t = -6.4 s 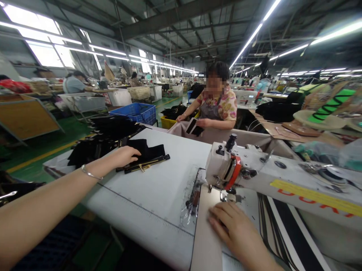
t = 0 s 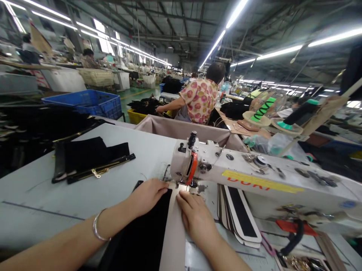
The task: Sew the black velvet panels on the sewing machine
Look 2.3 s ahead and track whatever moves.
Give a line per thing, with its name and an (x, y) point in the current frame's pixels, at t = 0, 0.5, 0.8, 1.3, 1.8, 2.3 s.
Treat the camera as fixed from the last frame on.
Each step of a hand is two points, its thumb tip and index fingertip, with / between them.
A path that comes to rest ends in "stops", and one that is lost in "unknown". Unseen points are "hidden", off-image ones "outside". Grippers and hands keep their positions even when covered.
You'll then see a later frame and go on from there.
black velvet zipper panel: (143, 237) (144, 242) (151, 234) (154, 231) (154, 233) (155, 227)
beige rounded strip: (174, 239) (172, 248) (175, 241) (178, 238) (178, 237) (179, 232)
left hand: (167, 188)/(170, 188) (170, 191)/(173, 192) (173, 188)/(174, 190) (174, 185)/(176, 185) (171, 198)/(177, 195) (170, 198)/(177, 193)

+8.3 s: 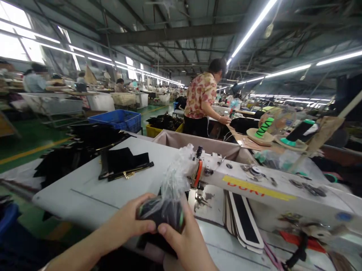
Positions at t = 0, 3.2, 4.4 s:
black thread cone with green core: (161, 213) (134, 223) (114, 189)
clear plastic bag: (173, 188) (149, 225) (164, 214)
left hand: (157, 224)/(160, 204) (141, 238)/(147, 220) (111, 186)/(115, 176)

